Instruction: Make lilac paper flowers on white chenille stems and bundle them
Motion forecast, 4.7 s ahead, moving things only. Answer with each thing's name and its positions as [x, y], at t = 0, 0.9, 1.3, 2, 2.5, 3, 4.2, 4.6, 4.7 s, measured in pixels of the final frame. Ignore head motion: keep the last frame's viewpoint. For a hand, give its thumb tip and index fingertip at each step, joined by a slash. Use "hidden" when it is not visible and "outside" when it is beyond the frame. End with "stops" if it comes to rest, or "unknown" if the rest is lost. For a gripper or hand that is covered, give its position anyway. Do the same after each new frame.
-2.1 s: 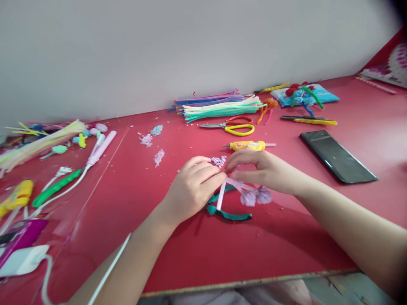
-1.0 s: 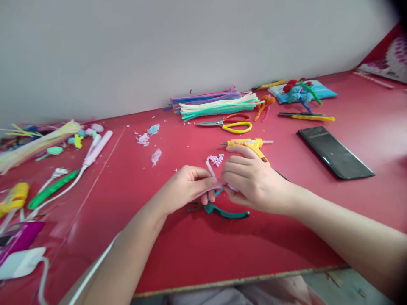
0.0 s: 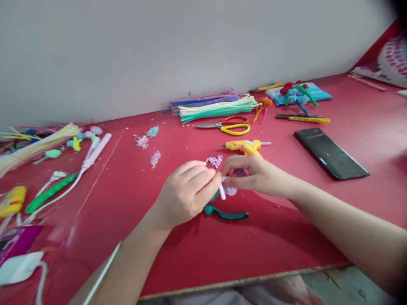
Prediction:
lilac flower bunch with pale chenille stems: [228, 182] [216, 181] [222, 176] [239, 188] [237, 184] [216, 183] [217, 182] [216, 182] [221, 178]
left hand: [215, 185]/[222, 182] [217, 174]/[211, 191] [216, 173]/[210, 184] [214, 185]/[222, 183] [216, 184]/[221, 183] [218, 177]/[212, 189] stops

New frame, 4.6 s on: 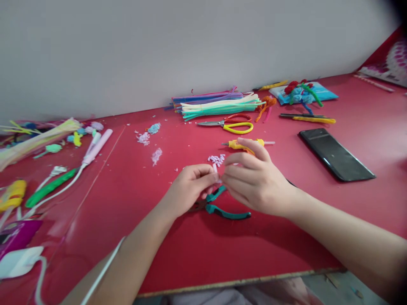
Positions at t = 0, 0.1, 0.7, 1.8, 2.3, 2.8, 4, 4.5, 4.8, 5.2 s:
lilac flower bunch with pale chenille stems: [219, 180] [224, 176] [233, 180] [236, 186] [217, 186] [237, 183] [224, 179] [235, 182] [220, 184] [222, 181]
left hand: [220, 175]/[213, 190] [221, 177]/[215, 189] [219, 178]/[218, 185] [220, 183]/[223, 185] [218, 181]/[215, 191] [221, 182]/[220, 187] [222, 179]/[219, 189] [222, 181]/[221, 187] [221, 180]/[216, 189] [221, 180]/[216, 192]

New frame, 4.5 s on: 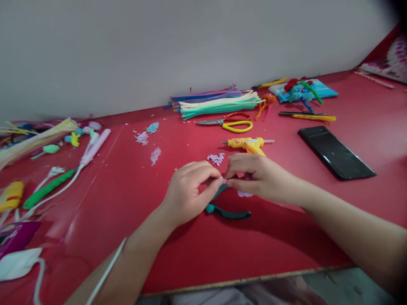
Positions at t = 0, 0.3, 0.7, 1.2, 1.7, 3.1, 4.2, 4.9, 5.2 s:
lilac flower bunch with pale chenille stems: [234, 181] [219, 184] [222, 181] [239, 182] [216, 185] [218, 171] [214, 188] [202, 168] [200, 173]
left hand: [221, 180]/[220, 186] [220, 180]/[215, 189] [220, 179]/[215, 191] [221, 181]/[221, 184] [218, 182]/[215, 191] [215, 167]/[215, 175] [222, 174]/[224, 181] [205, 165]/[207, 171] [206, 169]/[209, 174]
right hand: [228, 183]/[229, 188] [227, 180]/[231, 190] [229, 188]/[228, 195] [226, 179]/[228, 184] [227, 185]/[227, 194] [227, 169]/[226, 176] [225, 164]/[226, 167] [220, 144]/[221, 132] [220, 156]/[221, 159]

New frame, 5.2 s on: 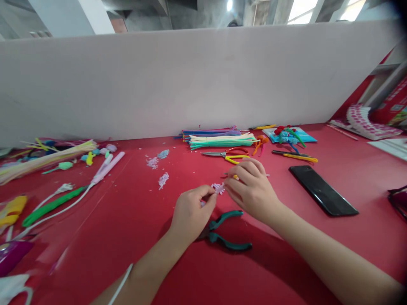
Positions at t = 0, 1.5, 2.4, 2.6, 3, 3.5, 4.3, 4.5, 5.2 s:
lilac flower bunch with pale chenille stems: [209, 199] [220, 201] [220, 202] [221, 203] [222, 203] [216, 197] [210, 221] [207, 222] [207, 224]
left hand: [214, 195]/[215, 201] [218, 202]/[219, 208] [217, 204]/[223, 208] [220, 204]/[223, 207] [221, 202]/[223, 208] [218, 197]/[220, 202] [222, 202]/[223, 210] [221, 202]/[221, 209] [224, 208]/[225, 213]
right hand: [227, 185]/[227, 188] [227, 205]/[223, 202] [229, 205]/[228, 203] [230, 203]/[229, 204] [230, 204]/[229, 208] [233, 193]/[230, 195] [232, 196]/[229, 197] [233, 198]/[229, 200] [231, 210]/[227, 214]

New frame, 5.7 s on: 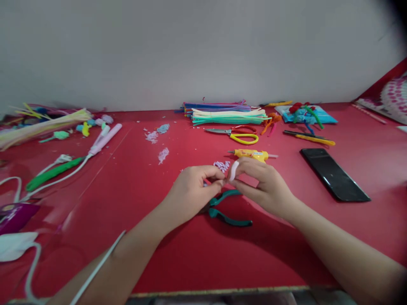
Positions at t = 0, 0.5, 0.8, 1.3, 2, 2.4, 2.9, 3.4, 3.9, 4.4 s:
lilac flower bunch with pale chenille stems: [216, 182] [225, 174] [227, 175] [214, 158] [202, 159] [205, 162] [208, 154] [201, 172] [192, 180] [196, 187]
left hand: [224, 184]/[225, 191] [225, 184]/[224, 192] [226, 184]/[227, 188] [233, 171]/[233, 183] [228, 174]/[225, 174] [231, 178]/[229, 178] [228, 172]/[227, 176] [225, 172]/[222, 176] [226, 178]/[227, 183] [234, 180]/[228, 184]
right hand: [233, 181]/[232, 186] [228, 180]/[233, 184] [231, 178]/[235, 185] [243, 184]/[240, 191] [235, 177]/[234, 181] [232, 173]/[236, 182] [235, 171]/[238, 177] [233, 185]/[232, 189] [235, 185]/[229, 188] [234, 174]/[236, 178]

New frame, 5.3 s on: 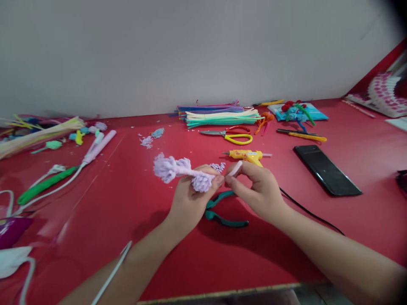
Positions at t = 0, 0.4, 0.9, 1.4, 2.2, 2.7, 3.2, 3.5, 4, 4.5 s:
lilac flower bunch with pale chenille stems: [189, 173] [194, 176] [202, 166] [197, 156] [193, 169] [187, 173] [195, 163] [196, 161] [197, 166] [194, 165]
left hand: [223, 177]/[221, 187] [225, 186]/[227, 193] [220, 176]/[216, 181] [220, 177]/[217, 179] [219, 172]/[217, 184] [221, 177]/[225, 186] [220, 176]/[217, 186] [220, 175]/[217, 187] [219, 171]/[217, 184] [220, 177]/[220, 188]
right hand: [228, 179]/[230, 185] [226, 181]/[232, 188] [226, 187]/[227, 194] [223, 178]/[223, 184] [223, 185]/[221, 188] [223, 175]/[227, 182] [221, 175]/[227, 183] [223, 176]/[227, 183] [223, 184]/[222, 191] [223, 173]/[228, 183]

